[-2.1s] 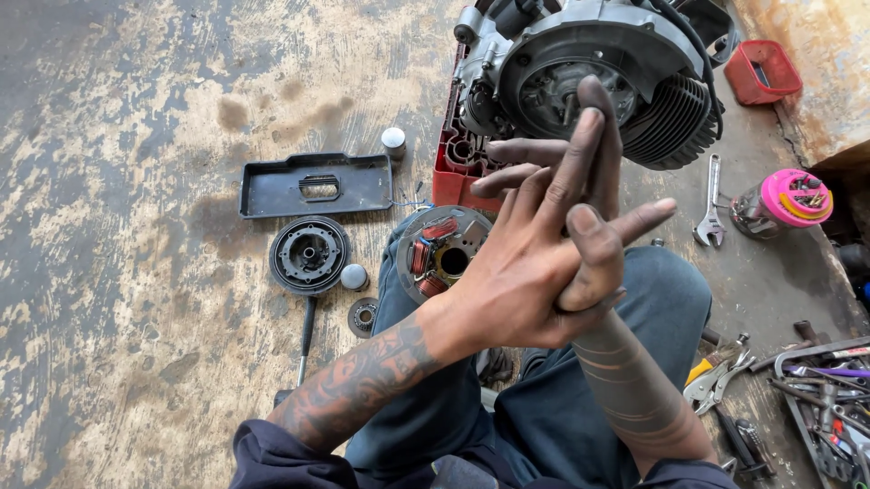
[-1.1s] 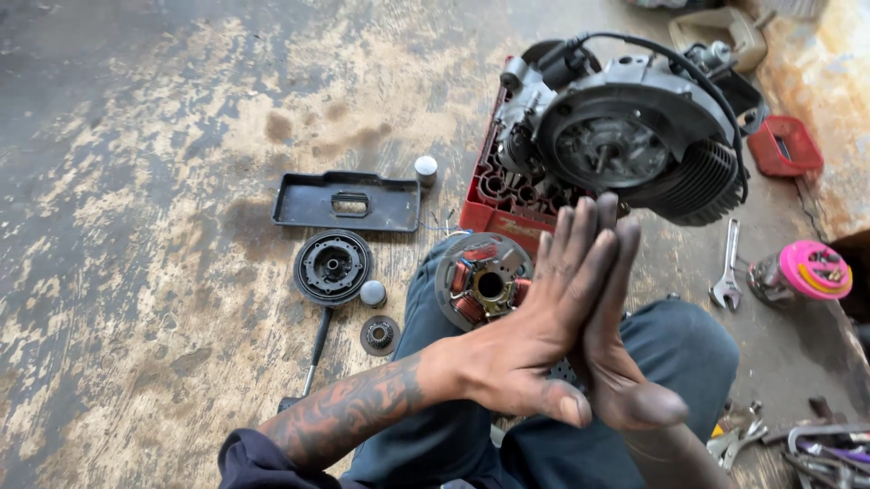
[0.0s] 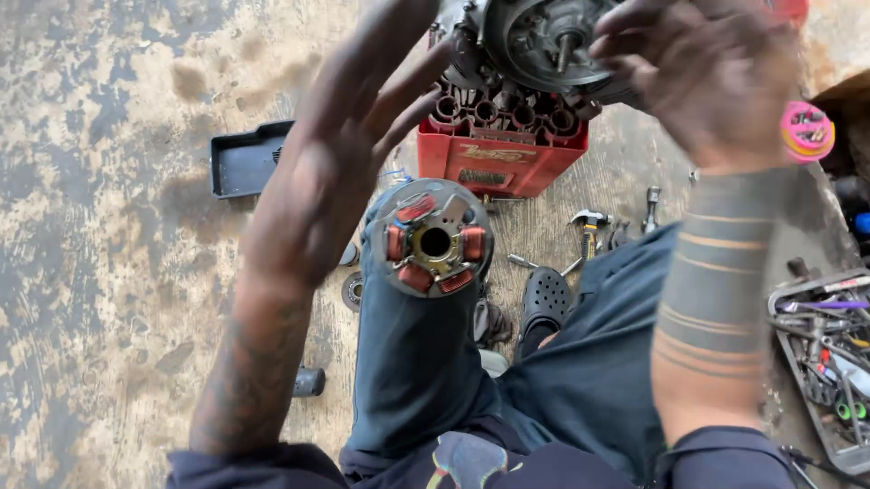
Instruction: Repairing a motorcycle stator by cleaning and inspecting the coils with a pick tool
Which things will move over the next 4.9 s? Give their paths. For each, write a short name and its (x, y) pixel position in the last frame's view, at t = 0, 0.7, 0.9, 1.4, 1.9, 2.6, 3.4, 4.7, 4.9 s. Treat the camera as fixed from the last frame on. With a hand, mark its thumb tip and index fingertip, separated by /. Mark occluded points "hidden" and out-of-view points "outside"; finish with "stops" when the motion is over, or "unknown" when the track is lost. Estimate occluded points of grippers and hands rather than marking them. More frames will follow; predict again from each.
round stator plate with copper coils: (435, 240) (435, 240) (435, 240) (383, 234) (414, 243) (423, 230) stops
long red-handled brush: hidden (449, 222) (447, 223) (496, 185) (585, 108) (511, 136) (530, 113) (528, 127) (526, 127)
left hand: (330, 161)/(398, 15) (351, 252)/(325, 176) (419, 291)/(335, 210) (431, 286)/(338, 231) (457, 288)/(374, 228) (462, 280)/(380, 217) stops
right hand: (734, 21)/(621, 23) (458, 232)/(450, 215) (459, 228)/(450, 215) (503, 195)/(491, 178) (572, 124)/(563, 117) (510, 128)/(510, 127) (523, 112)/(526, 115) (519, 130)/(519, 132) (518, 129)/(519, 131)

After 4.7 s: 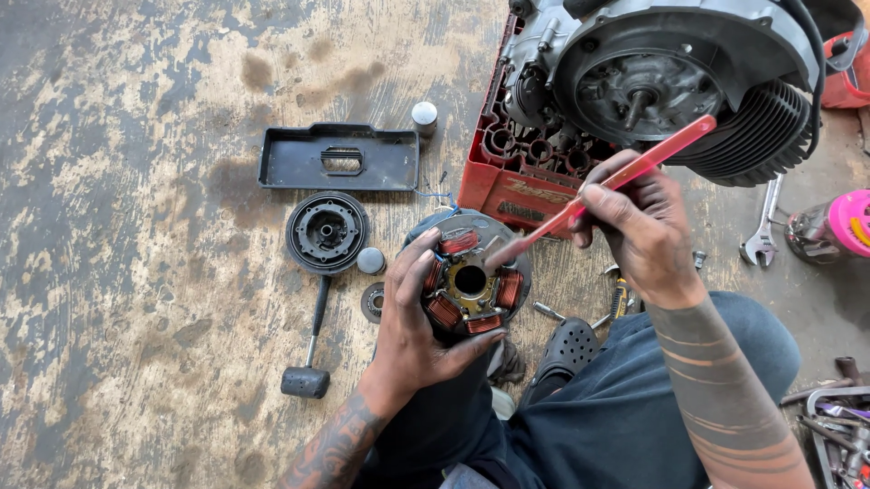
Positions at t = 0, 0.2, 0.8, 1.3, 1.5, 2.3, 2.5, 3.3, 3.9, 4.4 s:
long red-handled brush: (601, 192) (599, 191) (582, 199) (570, 211) (583, 203) (608, 195) (586, 213) (634, 188) (623, 189) (580, 214)
right hand: (590, 193)/(589, 194) (589, 192)/(590, 193) (567, 203)/(566, 204) (556, 215)/(556, 210) (569, 205)/(570, 200) (588, 198)/(589, 199) (573, 212)/(576, 210) (612, 192)/(612, 193) (603, 191)/(601, 189) (575, 208)/(571, 207)

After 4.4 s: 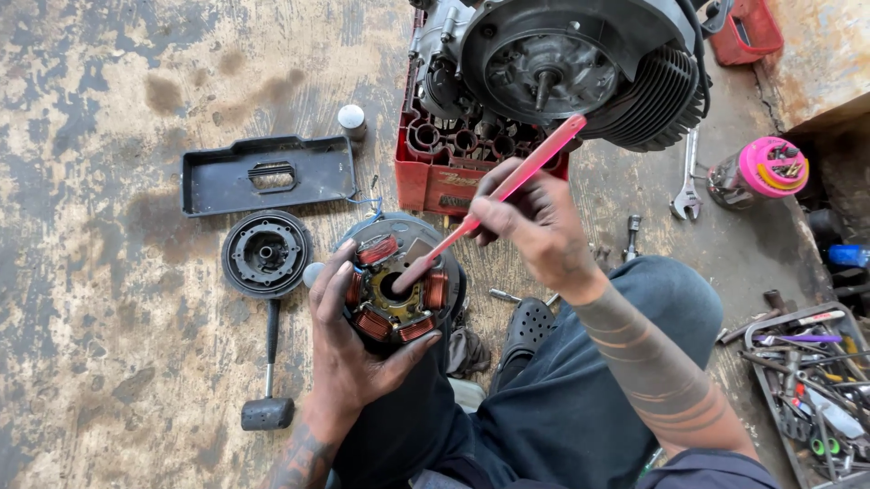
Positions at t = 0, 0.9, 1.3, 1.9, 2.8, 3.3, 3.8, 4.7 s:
long red-handled brush: (489, 205) (497, 189) (474, 205) (441, 202) (447, 193) (455, 183) (444, 189) (482, 186)
right hand: (482, 200)/(482, 199) (487, 189)/(485, 195) (462, 200)/(460, 212) (424, 194)/(426, 201) (429, 188)/(430, 197) (436, 185)/(437, 196) (429, 185)/(431, 194) (467, 188)/(468, 190)

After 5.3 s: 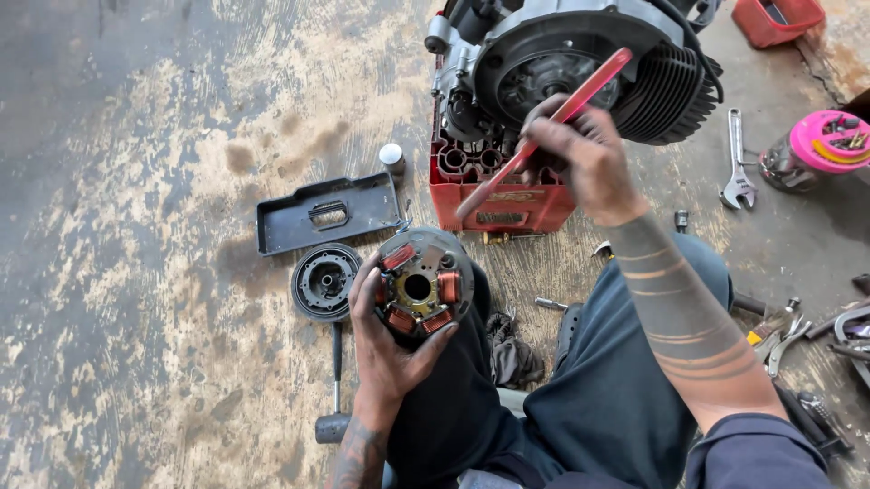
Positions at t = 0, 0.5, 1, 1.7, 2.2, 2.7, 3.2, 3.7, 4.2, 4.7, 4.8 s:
long red-handled brush: (542, 136) (504, 194) (485, 243) (484, 228) (483, 264) (511, 221) (490, 242) (494, 261) (502, 266) (517, 217) (510, 240)
left hand: (455, 324)/(376, 270) (461, 323)/(383, 266) (462, 325)/(383, 269) (466, 324)/(390, 269) (468, 326)/(391, 270) (461, 326)/(383, 270) (462, 325)/(384, 270) (465, 325)/(388, 269) stops
right hand: (530, 130)/(523, 137) (492, 199)/(489, 211) (450, 268)/(464, 265) (462, 259)/(467, 266) (461, 266)/(473, 278) (484, 232)/(483, 240) (461, 249)/(462, 243) (476, 260)/(464, 263) (491, 268)/(471, 275) (498, 230)/(497, 235) (500, 249)/(482, 252)

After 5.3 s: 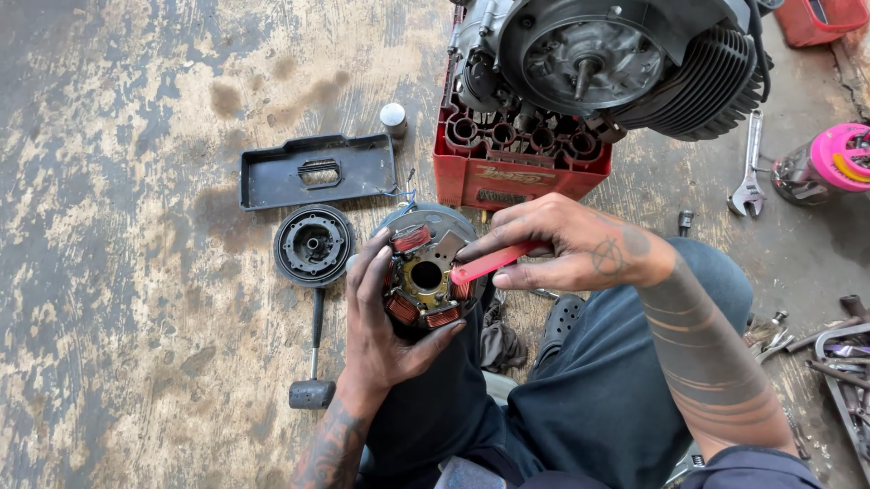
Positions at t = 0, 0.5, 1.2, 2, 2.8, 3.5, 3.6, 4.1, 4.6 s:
round stator plate with copper coils: (430, 272) (423, 272) (427, 272) (435, 275) (442, 289) (439, 284) (440, 280) stops
long red-handled brush: (517, 253) (511, 256) (510, 255) (550, 205) (544, 199) (554, 181) (527, 196) (558, 144) (520, 198)
left hand: (458, 325)/(388, 255) (466, 330)/(435, 237) (470, 322)/(433, 244) (470, 325)/(438, 253) (477, 347)/(408, 243) (469, 343)/(408, 242) (468, 342)/(409, 239) (473, 336)/(401, 235) (470, 335)/(401, 238)
right hand: (493, 287)/(452, 259) (490, 294)/(448, 255) (486, 301)/(448, 259) (533, 228)/(498, 207) (566, 162)/(563, 157) (570, 147)/(568, 145) (546, 162)/(545, 159) (572, 123)/(571, 126) (541, 166)/(539, 165)

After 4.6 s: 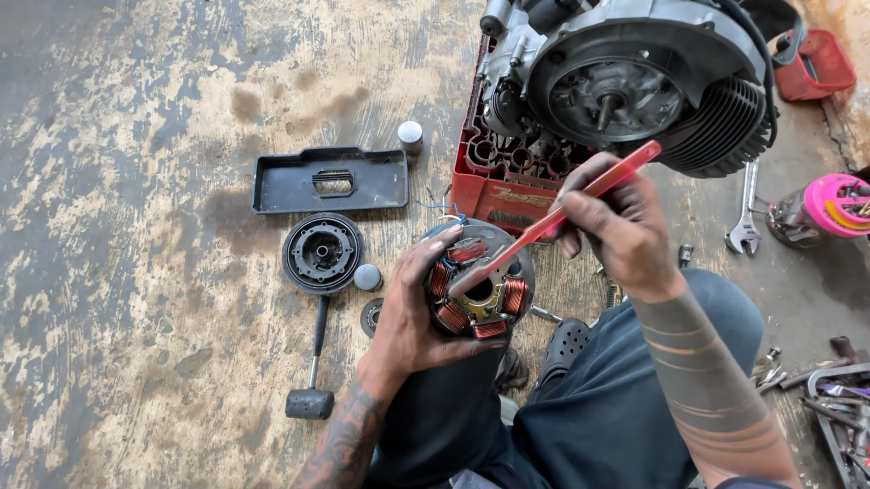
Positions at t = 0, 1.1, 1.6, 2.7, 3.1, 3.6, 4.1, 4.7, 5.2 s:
long red-handled brush: (556, 217) (566, 218) (557, 211) (561, 219) (595, 204) (592, 231) (600, 210) (564, 236) (559, 240)
right hand: (579, 189)/(576, 187) (574, 193)/(569, 199) (567, 174)/(558, 194) (570, 188)/(554, 199) (600, 185)/(587, 194) (604, 205)/(584, 212) (603, 195)/(588, 204) (567, 223)/(554, 224) (560, 226)/(552, 228)

